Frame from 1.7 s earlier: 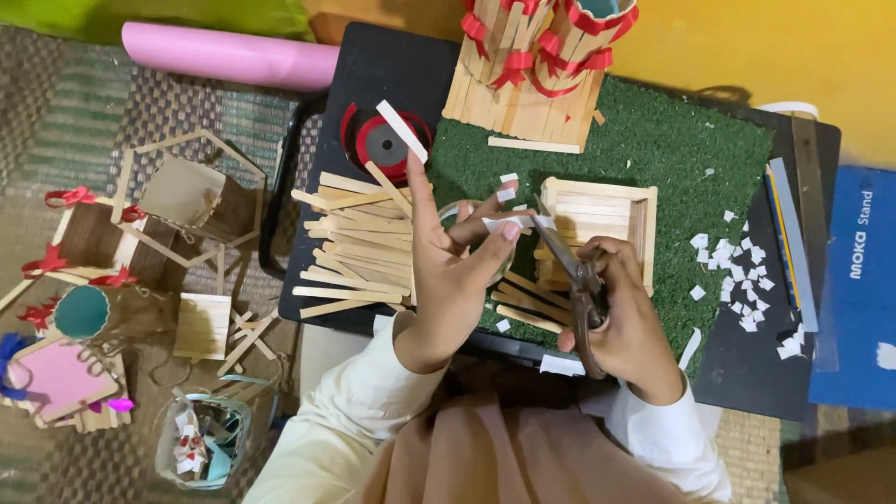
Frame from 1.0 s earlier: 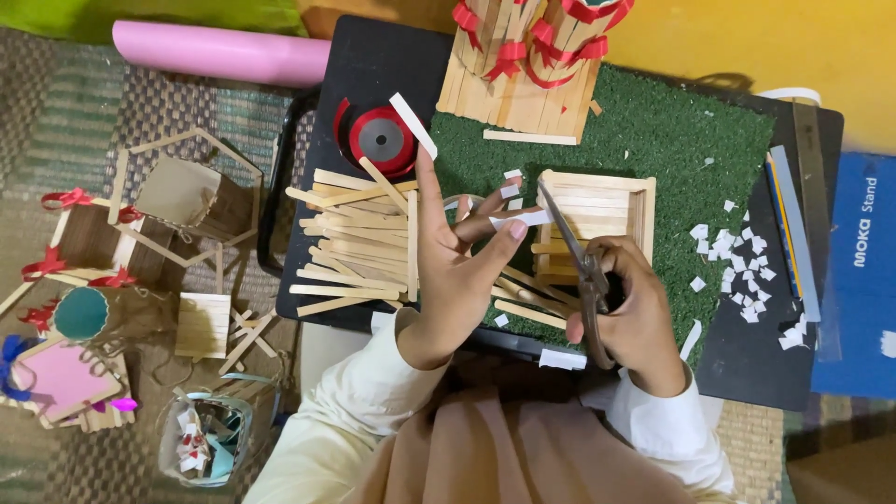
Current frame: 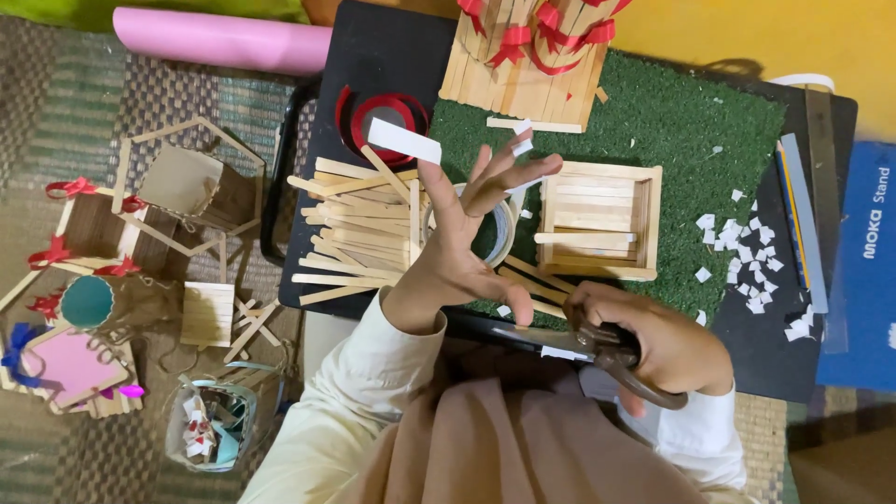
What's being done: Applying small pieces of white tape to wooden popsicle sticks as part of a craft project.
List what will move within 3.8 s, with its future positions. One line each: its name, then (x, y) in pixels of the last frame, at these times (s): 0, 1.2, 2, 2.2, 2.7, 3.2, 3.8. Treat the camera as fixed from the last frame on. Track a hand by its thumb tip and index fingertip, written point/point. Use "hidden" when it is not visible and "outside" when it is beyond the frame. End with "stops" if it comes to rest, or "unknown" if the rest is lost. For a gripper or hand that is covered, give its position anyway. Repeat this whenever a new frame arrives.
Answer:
metal scissors with dark brown handles: (588, 343) (624, 264) (568, 304) (576, 300) (583, 295) (591, 307) (581, 322)
long white tape strip: (405, 141) (462, 129) (492, 185) (525, 238) (552, 258) (566, 263) (566, 210)
white tape strip: (526, 183) (472, 160) (577, 189) (605, 230) (615, 236) (624, 249) (631, 232)
left hand: (532, 324)/(433, 161) (527, 226)/(464, 144) (586, 290)/(509, 213) (605, 300)/(513, 229) (613, 305)/(552, 244) (630, 342)/(561, 263) (584, 329)/(565, 232)
right hand: (605, 413)/(598, 345) (628, 277)/(669, 260) (659, 326)/(672, 292) (607, 296)/(612, 268) (603, 291)/(608, 281) (614, 323)/(614, 311) (665, 289)/(671, 287)

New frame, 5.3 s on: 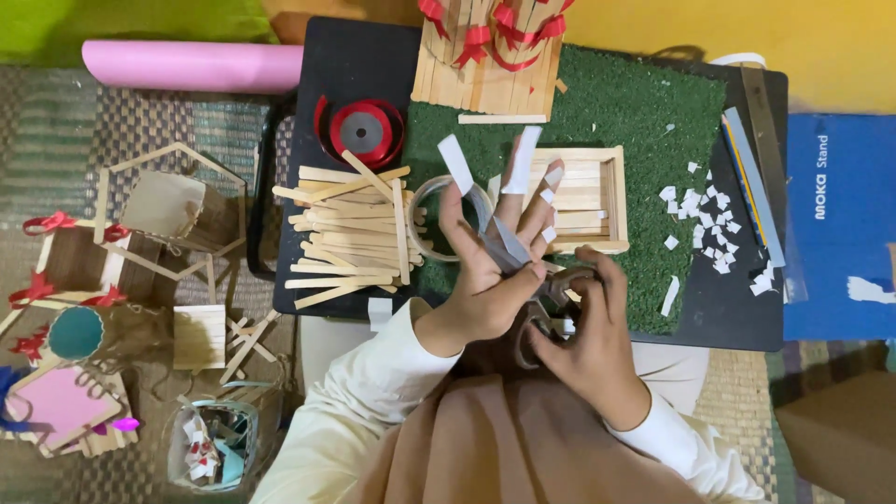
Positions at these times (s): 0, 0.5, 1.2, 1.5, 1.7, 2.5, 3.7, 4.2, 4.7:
metal scissors with dark brown handles: (532, 280) (667, 237) (647, 254) (623, 263) (683, 273) (596, 295) (585, 300) (586, 307) (606, 302)
long white tape strip: (455, 164) (518, 166) (494, 157) (488, 152) (404, 127) (474, 126) (501, 118) (562, 127) (580, 166)
white tape strip: (522, 160) (587, 238) (578, 247) (555, 241) (534, 211) (573, 240) (583, 234) (582, 269) (569, 225)
left hand: (541, 278)/(463, 187) (567, 267)/(515, 187) (557, 252)/(490, 178) (553, 244)/(464, 166) (516, 220)/(412, 149) (551, 244)/(475, 153) (547, 247)/(499, 148) (527, 275)/(540, 156) (535, 253)/(552, 182)
right hand: (529, 325)/(564, 283) (600, 253)/(621, 225) (590, 265)/(600, 253) (573, 270)/(599, 226) (623, 313)/(661, 266) (577, 364)/(592, 308) (553, 352)/(609, 304) (562, 374)/(605, 307) (609, 336)/(651, 298)

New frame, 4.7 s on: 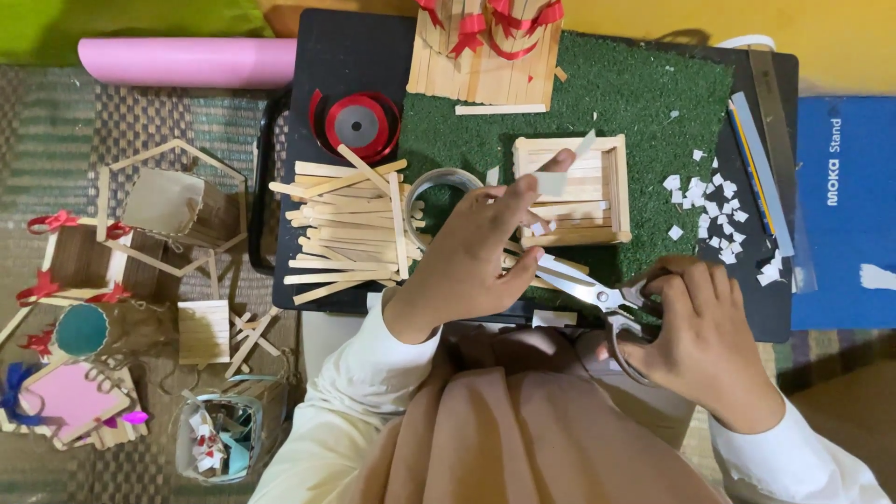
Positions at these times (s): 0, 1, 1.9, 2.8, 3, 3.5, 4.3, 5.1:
metal scissors with dark brown handles: (605, 297) (538, 275) (549, 277) (539, 285) (537, 287) (460, 247) (656, 255) (651, 249)
long white tape strip: (571, 161) (466, 149) (556, 203) (569, 178) (564, 185) (356, 148) (549, 169) (526, 185)
white tape strip: (562, 220) (539, 139) (574, 168) (602, 205) (601, 206) (403, 102) (592, 235) (585, 243)
left hand: (530, 249)/(539, 178) (563, 248)/(463, 170) (575, 283)/(543, 202) (561, 276)/(525, 227) (563, 280)/(518, 232) (482, 251)/(369, 167) (564, 267)/(537, 184) (566, 249)/(515, 193)
right hand: (608, 331)/(650, 293) (528, 327)/(561, 290) (589, 271)/(585, 270) (578, 244)/(586, 252) (576, 245)/(586, 254) (516, 300)/(533, 262) (599, 266)/(627, 213) (591, 259)/(603, 235)

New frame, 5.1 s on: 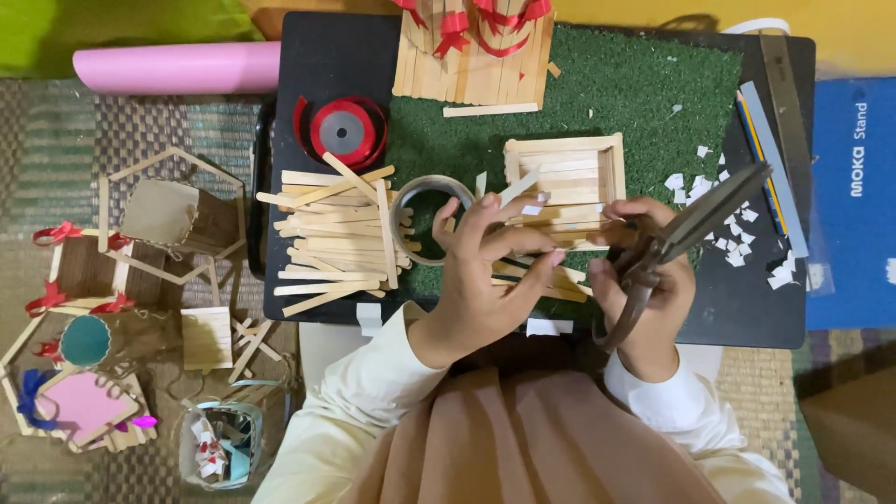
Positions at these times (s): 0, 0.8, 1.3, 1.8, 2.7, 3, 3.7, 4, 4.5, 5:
metal scissors with dark brown handles: (654, 253) (585, 287) (587, 285) (612, 291) (606, 299) (609, 306) (627, 309) (606, 298) (603, 294) (618, 303)
long white tape strip: (517, 188) (432, 119) (451, 121) (431, 106) (556, 110) (578, 137) (461, 107) (463, 112) (478, 112) (509, 104)
white tape strip: (581, 248) (543, 221) (545, 226) (539, 144) (575, 256) (578, 271) (562, 235) (558, 234) (555, 235) (588, 213)
left hand: (561, 253)/(502, 198) (530, 233)/(434, 147) (532, 236)/(449, 146) (514, 222)/(448, 136) (534, 257)/(535, 141) (532, 269)/(550, 160) (543, 244)/(470, 133) (546, 242)/(473, 140) (549, 241)/(482, 140) (530, 227)/(508, 135)
right hand: (589, 263)/(603, 237) (575, 361)/(563, 275) (575, 360)/(580, 303) (577, 360)/(628, 309) (581, 363)/(640, 299) (592, 372)/(646, 305) (636, 400)/(606, 328) (613, 387)/(582, 309) (603, 383)/(598, 327) (582, 371)/(640, 323)

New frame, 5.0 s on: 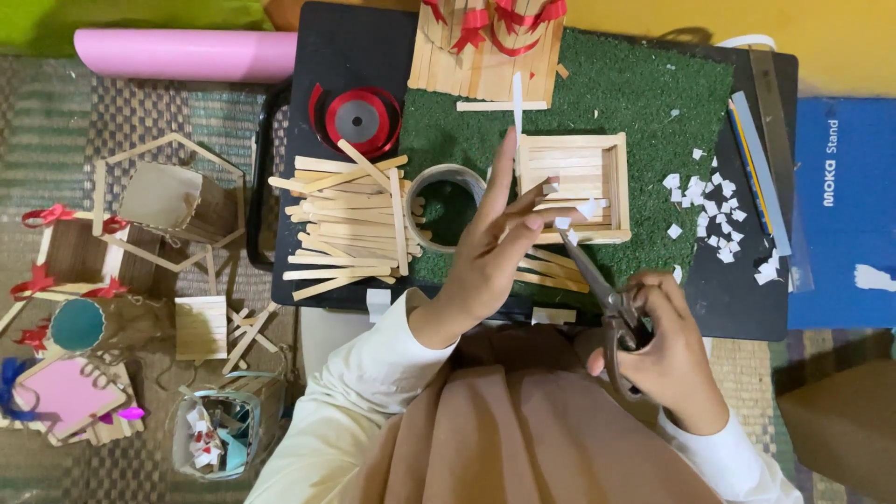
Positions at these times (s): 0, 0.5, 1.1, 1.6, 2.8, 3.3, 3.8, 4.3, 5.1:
metal scissors with dark brown handles: (610, 300) (589, 308) (601, 316) (614, 334) (706, 327) (676, 237) (673, 228) (639, 245) (549, 235)
long white tape strip: (518, 105) (560, 114) (614, 178) (634, 206) (525, 113) (525, 123) (505, 135) (516, 140) (321, 82)
white tape strip: (591, 209) (590, 246) (581, 262) (587, 302) (598, 260) (594, 239) (584, 220) (589, 237) (457, 167)
left hand: (536, 222)/(515, 134) (537, 255)/(547, 146) (525, 266)/(578, 192) (514, 292)/(589, 228) (540, 276)/(513, 147) (547, 275)/(514, 159) (565, 230)/(502, 152) (562, 236)/(518, 158) (452, 181)/(344, 113)
right hand: (577, 365)/(631, 318) (567, 374)/(601, 318) (585, 391)/(627, 323) (602, 411)/(646, 341) (655, 350)/(663, 316) (601, 244)/(639, 203) (604, 234)/(611, 236) (581, 253)/(599, 227) (535, 309)/(548, 246)

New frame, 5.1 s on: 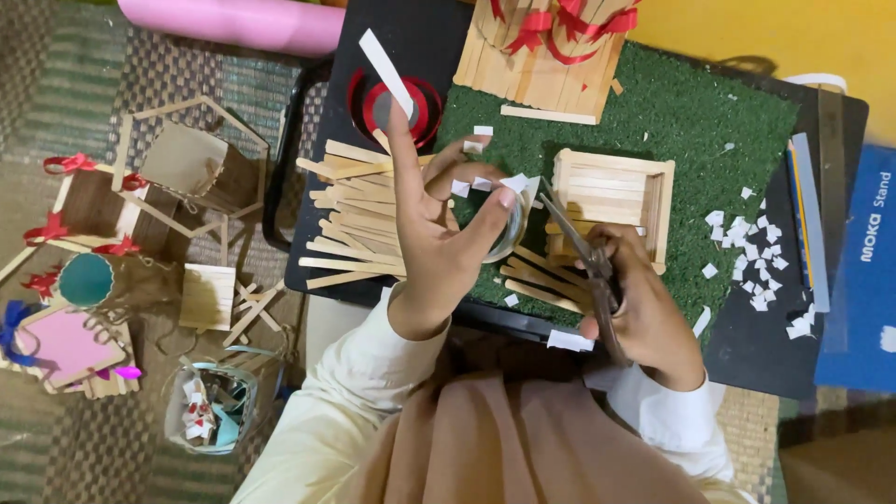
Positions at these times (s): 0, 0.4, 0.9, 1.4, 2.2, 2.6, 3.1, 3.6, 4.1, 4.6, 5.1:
metal scissors with dark brown handles: (591, 262) (582, 257) (589, 259) (655, 307) (662, 320) (665, 324) (659, 314) (679, 295) (758, 266) (748, 282) (844, 294)
long white tape strip: (386, 73) (427, 71) (437, 66) (574, 94) (673, 159) (701, 213) (708, 214) (570, 140) (645, 235) (662, 246) (722, 273)
white tape strip: (515, 183) (532, 192) (536, 195) (610, 220) hidden hidden hidden (606, 268) (586, 219) (566, 170) (546, 121)
left hand: (506, 196)/(404, 108) (527, 202)/(437, 103) (532, 205)/(442, 101) (582, 231)/(559, 123) (598, 269)/(632, 179) (609, 268)/(657, 212) (591, 260)/(661, 216) (587, 255)/(562, 158) (604, 265)/(626, 224) (629, 274)/(650, 231) (517, 220)/(521, 134)
right hand: (568, 339)/(585, 271) (551, 330)/(588, 273) (562, 324)/(603, 284) (637, 350)/(697, 317) (674, 356)/(718, 321) (650, 393)/(707, 334) (644, 388)/(700, 321) (656, 346)/(727, 304) (686, 264)/(692, 240) (678, 256)/(689, 256) (746, 283)/(779, 242)

